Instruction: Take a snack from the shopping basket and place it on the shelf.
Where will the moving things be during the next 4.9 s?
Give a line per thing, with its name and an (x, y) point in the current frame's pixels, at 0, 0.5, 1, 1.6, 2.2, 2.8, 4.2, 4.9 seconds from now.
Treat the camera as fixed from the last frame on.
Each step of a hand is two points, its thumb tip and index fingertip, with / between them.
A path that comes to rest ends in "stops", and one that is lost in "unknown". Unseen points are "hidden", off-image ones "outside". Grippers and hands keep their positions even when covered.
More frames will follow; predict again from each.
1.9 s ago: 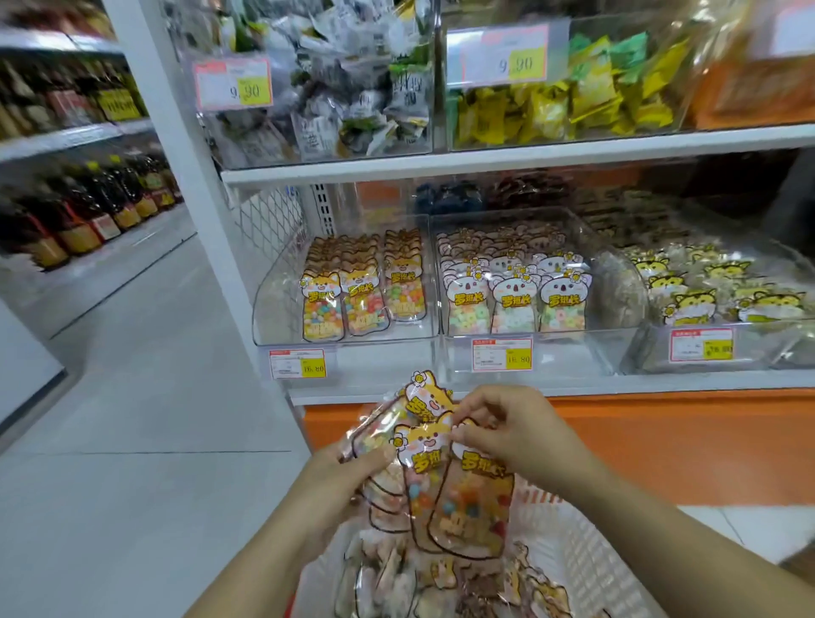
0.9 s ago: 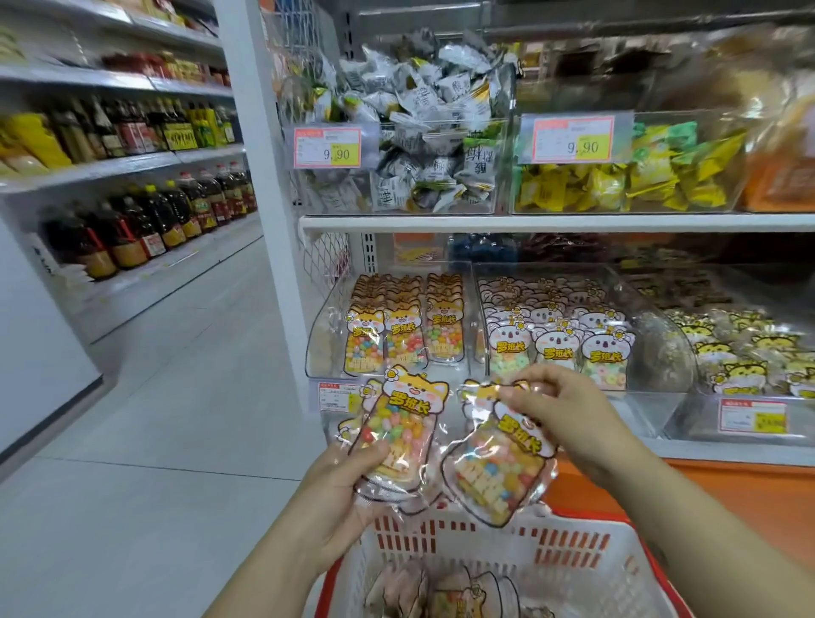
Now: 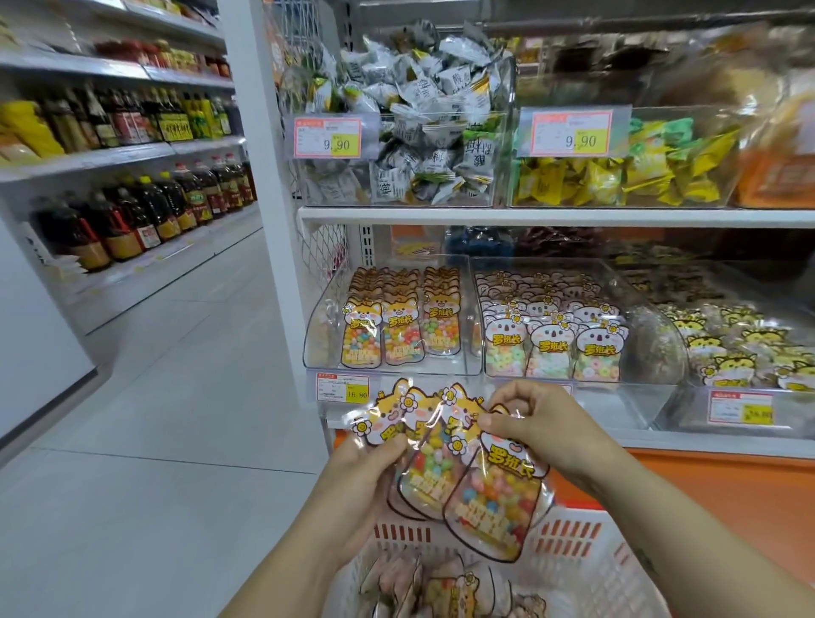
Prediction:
bunch of orange fox candy packets: (456, 466) (460, 468) (449, 451) (442, 452) (458, 450) (446, 452) (440, 343) (443, 342)
left hand: (407, 446)/(409, 449) (413, 433)/(418, 430) (402, 445)/(403, 427) (399, 433)/(440, 447) (424, 463)/(420, 450) (444, 465)/(431, 447) (432, 372)/(404, 341) (420, 346)/(416, 335)
right hand: (478, 423)/(487, 415) (471, 418)/(473, 412) (492, 402)/(493, 384) (491, 381)/(488, 364) (505, 358)/(499, 350) (456, 370)/(502, 345) (439, 373)/(431, 375) (436, 374)/(437, 364)

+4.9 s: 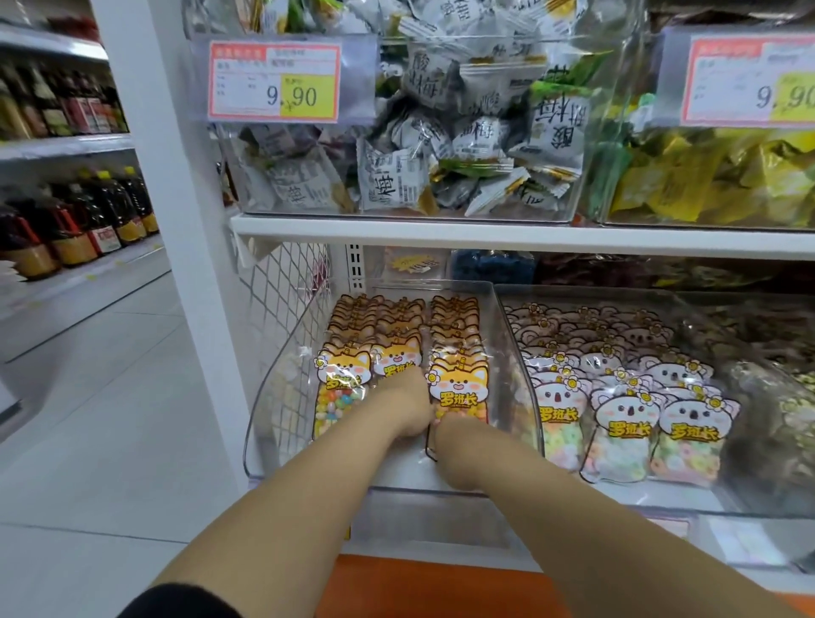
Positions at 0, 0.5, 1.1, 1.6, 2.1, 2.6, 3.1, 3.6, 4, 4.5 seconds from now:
left hand: (426, 409)/(420, 390) (418, 409)/(413, 393) (425, 432)/(423, 403) outside outside outside outside outside outside outside
right hand: (452, 458)/(450, 436) (455, 446)/(449, 426) (445, 457)/(438, 418) outside outside outside outside outside outside outside

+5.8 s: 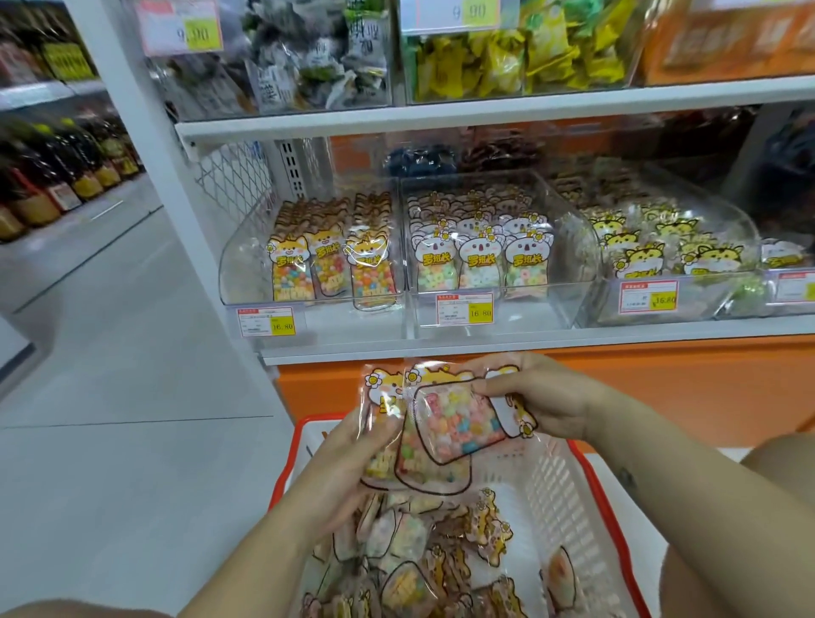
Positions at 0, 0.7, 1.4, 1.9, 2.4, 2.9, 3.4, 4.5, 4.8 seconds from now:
bunch of orange fox candy packets: (436, 426) (407, 414) (414, 412) (348, 327) (314, 259) (336, 283) (342, 291) (335, 286) (331, 286)
left hand: (402, 423)/(400, 409) (388, 421)/(378, 382) (390, 412)/(387, 397) (340, 334)/(323, 309) (300, 276)/(270, 227) (328, 294)/(305, 276) (328, 293)/(317, 302) (323, 303)/(307, 286) (321, 308)/(304, 288)
right hand: (474, 395)/(460, 380) (479, 398)/(461, 383) (426, 386)/(435, 388) (338, 315)/(351, 294) (308, 266)/(313, 235) (328, 280)/(341, 263) (355, 305)/(359, 293) (330, 287)/(361, 270) (332, 297)/(344, 257)

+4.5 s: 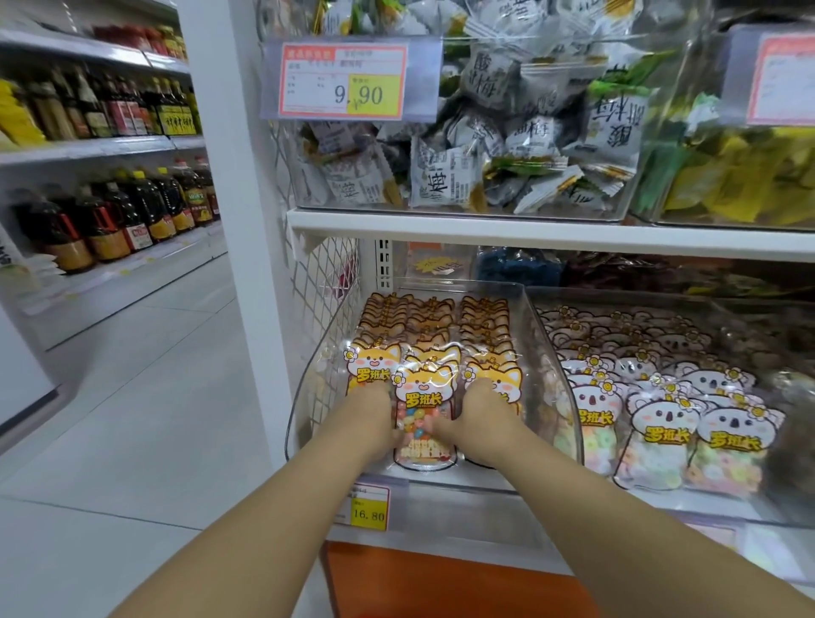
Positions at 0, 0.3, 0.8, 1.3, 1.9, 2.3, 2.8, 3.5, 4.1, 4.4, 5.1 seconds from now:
left hand: (407, 439)/(388, 409) (404, 446)/(382, 410) (396, 443)/(375, 406) (417, 438)/(387, 402) (414, 432)/(390, 423) (398, 423)/(391, 426) outside outside outside outside outside
right hand: (425, 424)/(463, 400) (428, 443)/(443, 379) (403, 438)/(436, 374) (458, 457)/(453, 429) (463, 458)/(458, 452) (452, 460)/(443, 456) outside outside outside outside outside

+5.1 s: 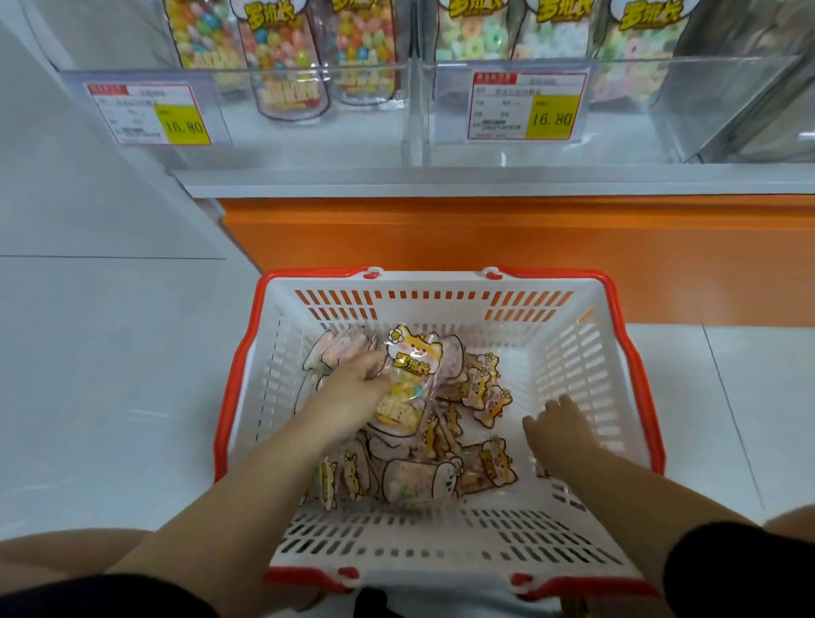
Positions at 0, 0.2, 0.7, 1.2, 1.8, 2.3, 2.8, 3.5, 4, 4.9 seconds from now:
bunch of orange fox candy packets: (406, 382) (402, 384) (385, 359) (382, 350) (394, 388) (396, 369) (433, 344) outside (168, 7) (195, 42)
left hand: (398, 372)/(398, 358) (393, 376)/(400, 372) (376, 356)/(380, 342) (395, 344)/(394, 358) (389, 378)/(389, 367) (395, 359)/(399, 344) (409, 285)/(416, 283) outside (168, 43)/(185, 18) (224, 101)/(249, 122)
right hand: (550, 453)/(543, 436) (544, 457)/(530, 430) (480, 383)/(475, 372) (395, 377)/(376, 372) (489, 454)/(506, 465) (518, 394)/(515, 395) (428, 276)/(447, 267) outside (203, 56)/(214, 12) (321, 88)/(291, 93)

